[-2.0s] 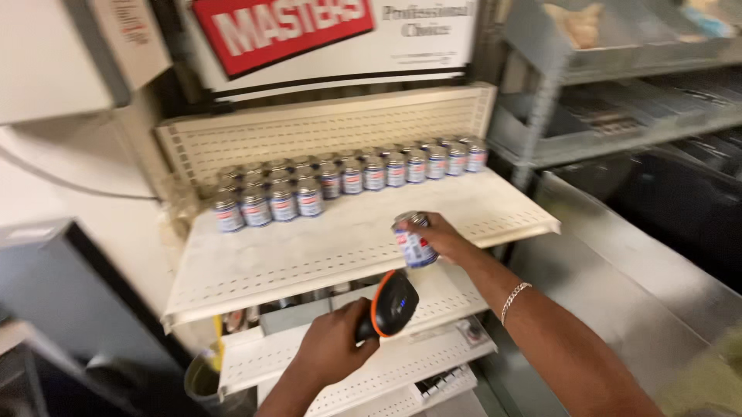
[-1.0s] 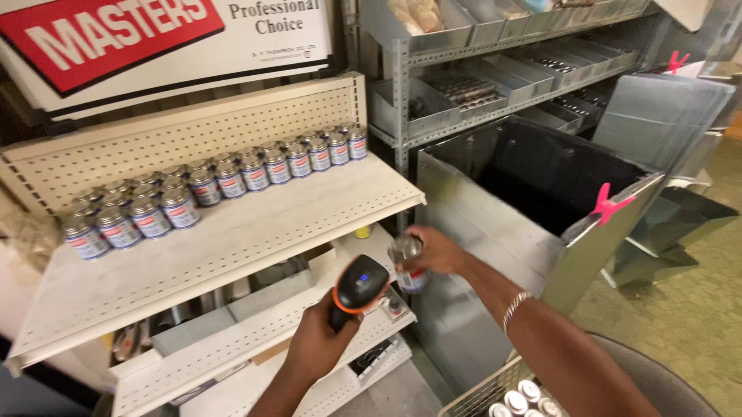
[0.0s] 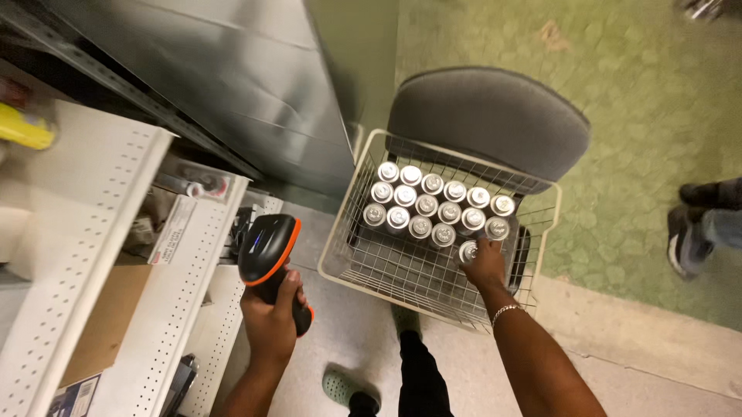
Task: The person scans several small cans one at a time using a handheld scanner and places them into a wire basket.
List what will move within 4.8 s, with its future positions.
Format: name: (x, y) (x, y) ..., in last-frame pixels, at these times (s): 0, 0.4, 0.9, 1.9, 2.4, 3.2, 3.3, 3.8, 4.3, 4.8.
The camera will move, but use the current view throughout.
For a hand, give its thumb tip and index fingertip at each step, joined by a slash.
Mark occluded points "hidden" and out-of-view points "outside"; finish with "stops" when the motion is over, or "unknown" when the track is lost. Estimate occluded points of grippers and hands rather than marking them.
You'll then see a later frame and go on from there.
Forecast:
black and orange handheld barcode scanner: (270, 255) (307, 241) (254, 207) hidden hidden hidden hidden outside outside outside
left hand: (295, 274)/(294, 273) (328, 257)/(328, 262) (287, 223)/(290, 238) unknown
right hand: (454, 265)/(475, 239) (453, 255)/(474, 240) (435, 218)/(438, 204) outside outside outside outside outside outside outside

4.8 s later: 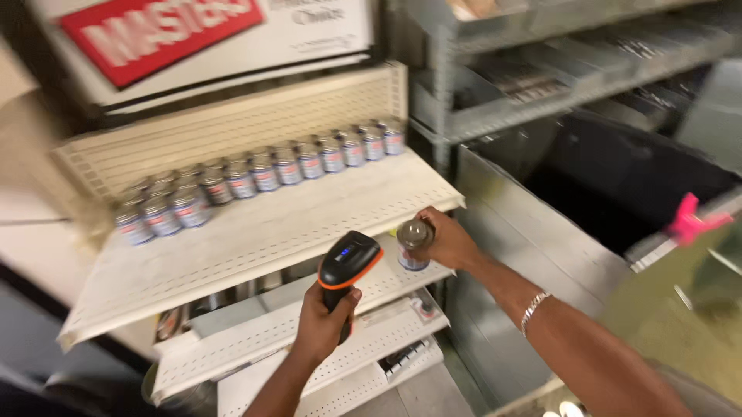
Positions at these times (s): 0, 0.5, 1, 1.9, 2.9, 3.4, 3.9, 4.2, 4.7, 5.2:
black and orange handheld barcode scanner: (348, 264) (480, 332) outside (515, 334) (96, 320) (70, 307) (116, 276) (156, 258) (267, 283) (287, 279)
small metal can with blue and white label: (414, 244) outside outside hidden hidden hidden hidden hidden hidden hidden
small metal can with blue and white label: (190, 208) (190, 208) (190, 208) (190, 208) (190, 208) (197, 202) (210, 201) (239, 186) (282, 229) (324, 231)
left hand: (361, 292)/(357, 292) (486, 361)/(477, 365) outside (519, 360)/(505, 371) (120, 339)/(115, 340) (100, 317)/(99, 330) (143, 288)/(138, 302) (176, 273)/(174, 282) (243, 315)/(252, 281) (275, 316)/(276, 291)
right hand: (403, 252)/(416, 225) outside/(642, 413) outside outside (251, 225)/(259, 218) (201, 203)/(211, 188) (204, 201)/(217, 183) (240, 172)/(244, 174) (270, 229)/(293, 216) (315, 230)/(336, 217)

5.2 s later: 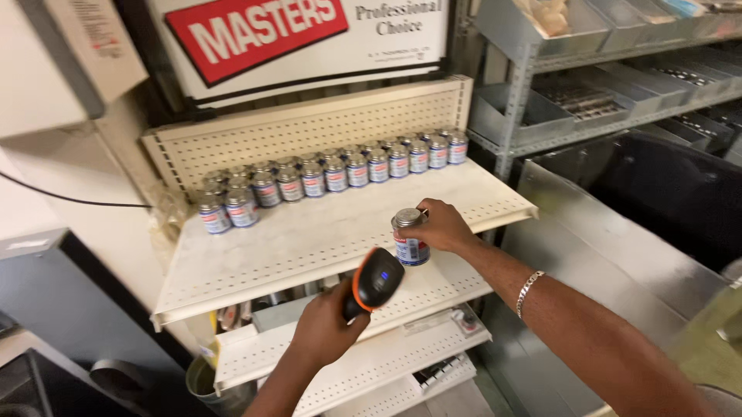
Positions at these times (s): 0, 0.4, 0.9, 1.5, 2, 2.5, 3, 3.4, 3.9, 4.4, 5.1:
black and orange handheld barcode scanner: (376, 281) (461, 291) (530, 352) (532, 366) (533, 356) (451, 283) (244, 289) (147, 322) (112, 308) (159, 281) (371, 282)
small metal can with blue and white label: (409, 236) (548, 293) outside outside outside stops
small metal can with blue and white label: (241, 208) (241, 208) (241, 208) (241, 208) (241, 208) (241, 208) (241, 208) (241, 208) (245, 206) (272, 193) (384, 224)
left hand: (365, 318)/(364, 293) (472, 313)/(471, 316) (535, 375)/(529, 379) (538, 387)/(524, 390) (540, 377)/(526, 382) (465, 304)/(454, 315) (267, 307)/(263, 312) (175, 338)/(168, 343) (143, 315)/(134, 313) (185, 293)/(179, 294) (348, 312)/(346, 285)
right hand: (399, 235)/(416, 224) (535, 300)/(553, 288) outside outside outside (539, 332)/(546, 328) (383, 233)/(387, 223) (269, 213)/(279, 198) (238, 209)/(249, 188) (275, 181)/(279, 179) (369, 225)/(381, 213)

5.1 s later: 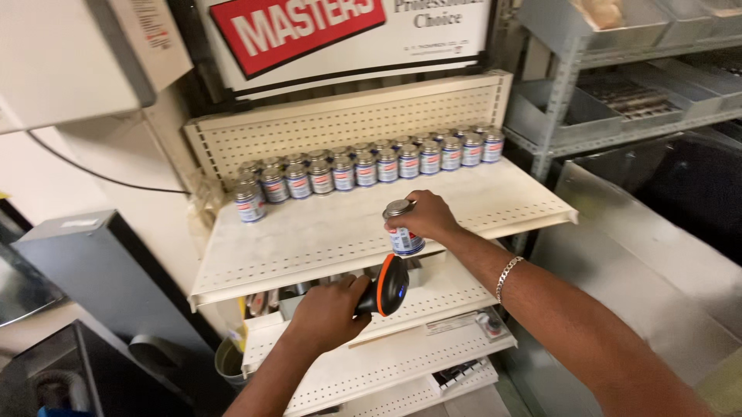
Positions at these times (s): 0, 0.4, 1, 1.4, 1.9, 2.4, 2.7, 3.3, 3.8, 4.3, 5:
black and orange handheld barcode scanner: (387, 286) (440, 288) (509, 310) (560, 384) (558, 402) (596, 365) (510, 288) (219, 285) (147, 317) (161, 299) (370, 293)
small metal can with blue and white label: (403, 228) (469, 234) (621, 351) outside outside hidden hidden hidden hidden hidden hidden
small metal can with blue and white label: (249, 204) (249, 204) (249, 204) (249, 204) (249, 204) (249, 204) (249, 204) (249, 204) (249, 207) (257, 193) (391, 233)
left hand: (362, 316)/(362, 288) (417, 320)/(415, 297) (518, 339)/(513, 343) (559, 413)/(550, 413) outside (603, 391)/(585, 397) (526, 312)/(521, 323) (239, 301)/(233, 317) (160, 332)/(152, 322) (177, 316)/(171, 310) (343, 321)/(348, 292)
right hand: (388, 228)/(402, 216) (447, 235)/(454, 222) (610, 364)/(617, 333) outside outside outside (595, 336)/(602, 331) (327, 224)/(333, 207) (235, 211)/(248, 198) (258, 179)/(268, 180) (373, 226)/(398, 221)

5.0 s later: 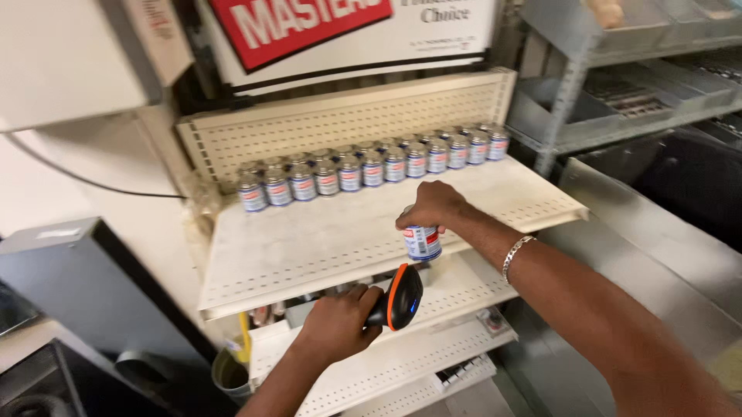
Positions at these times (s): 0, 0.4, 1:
black and orange handheld barcode scanner: (400, 299) (463, 297) (511, 284)
small metal can with blue and white label: (421, 236) (524, 243) (648, 327)
left hand: (374, 329)/(377, 299) (432, 325)/(432, 307) (524, 311)/(515, 315)
right hand: (401, 229)/(425, 223) (464, 238)/(482, 232) (588, 325)/(623, 323)

